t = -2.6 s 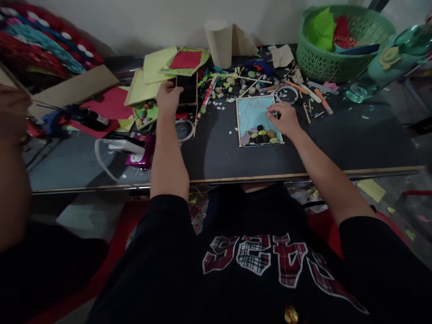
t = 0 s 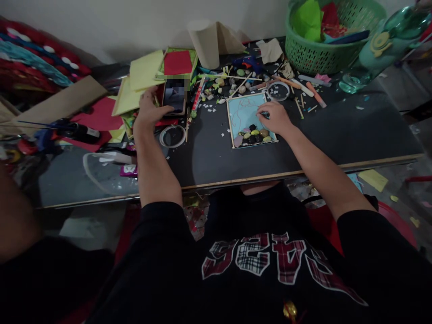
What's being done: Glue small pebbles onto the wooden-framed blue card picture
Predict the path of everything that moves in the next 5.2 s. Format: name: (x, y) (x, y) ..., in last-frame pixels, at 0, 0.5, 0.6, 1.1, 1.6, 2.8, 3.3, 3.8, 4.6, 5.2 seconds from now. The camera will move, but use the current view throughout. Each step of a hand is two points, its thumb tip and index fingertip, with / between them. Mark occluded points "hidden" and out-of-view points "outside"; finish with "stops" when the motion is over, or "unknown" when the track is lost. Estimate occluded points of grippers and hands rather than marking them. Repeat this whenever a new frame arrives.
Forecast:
thin white tape roll: (278, 91) (278, 91) (278, 91) (278, 91) (278, 91) (274, 89) (260, 98) (258, 110) (258, 99) (262, 106)
right hand: (258, 116)/(255, 117) (259, 116)/(255, 117) (258, 116)/(255, 117) (258, 115)/(255, 116) (257, 115)/(254, 117) (275, 99)/(269, 97) (259, 100)/(256, 100) (254, 115)/(247, 104) (260, 101)/(252, 101) (260, 104)/(257, 110)

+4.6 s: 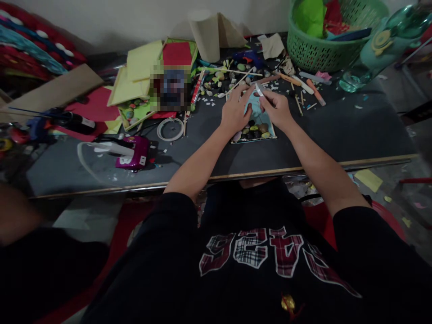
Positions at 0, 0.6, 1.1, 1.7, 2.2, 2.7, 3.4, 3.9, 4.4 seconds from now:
thin white tape roll: (259, 94) (262, 101) (265, 104) (267, 103) (274, 91) stops
left hand: (255, 104)/(256, 87) (259, 109)/(261, 100) (261, 105)/(260, 105) (260, 106)/(258, 108) (244, 94)/(247, 93) (252, 107)/(257, 100) (207, 92)/(210, 84) (212, 99)/(216, 90) (213, 95)/(219, 91)
right hand: (260, 96)/(253, 97) (260, 99)/(257, 106) (262, 105)/(262, 111) (260, 91)/(265, 107) (267, 100)/(266, 93) (257, 99)/(260, 99) (256, 94)/(254, 92) (255, 94)/(258, 93) (263, 89)/(263, 90)

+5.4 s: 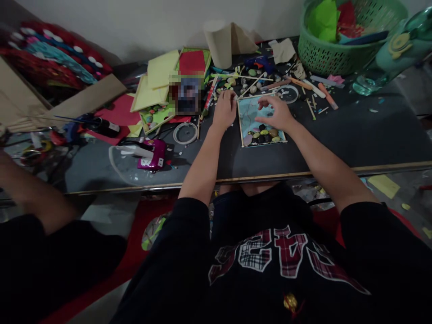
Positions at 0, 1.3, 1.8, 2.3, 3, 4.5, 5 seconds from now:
left hand: (236, 99)/(236, 98) (223, 102)/(209, 87) (229, 101)/(222, 85) (239, 110)/(240, 110) (238, 112)/(242, 111) unknown
right hand: (254, 120)/(256, 104) (254, 120)/(254, 107) (254, 120)/(254, 107) (251, 118)/(254, 107) (254, 117)/(255, 109) (229, 85)/(220, 76) (218, 93)/(215, 81)

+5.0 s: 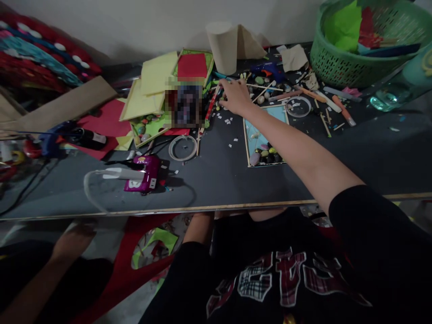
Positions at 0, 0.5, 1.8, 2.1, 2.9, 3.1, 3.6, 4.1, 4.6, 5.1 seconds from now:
dark pebble: hidden (233, 88) (279, 108) (278, 109) (278, 108) (277, 107) (279, 107) (258, 124) stops
right hand: (221, 102)/(218, 89) (231, 85)/(231, 78) (276, 113)/(284, 92) (276, 113)/(285, 91) (272, 112)/(284, 91) (273, 112)/(284, 90) (273, 111)/(281, 90) (258, 129)/(260, 103) (260, 128)/(255, 108) (261, 127)/(256, 106)

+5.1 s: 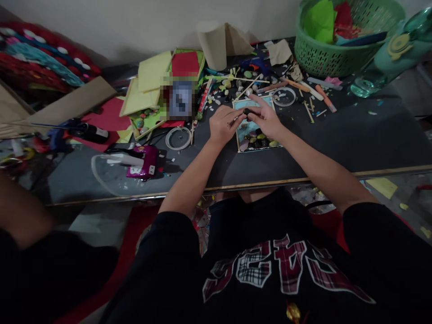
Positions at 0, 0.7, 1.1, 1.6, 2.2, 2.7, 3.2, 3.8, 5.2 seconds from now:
left hand: (244, 116)/(243, 112) (243, 111)/(241, 115) (242, 109)/(242, 113) (243, 110)/(242, 116) (241, 110)/(242, 117) (236, 107)/(225, 98) (225, 105)/(208, 88) (235, 111)/(225, 91) (234, 108)/(227, 97)
right hand: (246, 113)/(244, 96) (244, 114)/(252, 90) (247, 111)/(250, 93) (244, 111)/(249, 95) (243, 111)/(249, 94) (243, 111)/(252, 92) stops

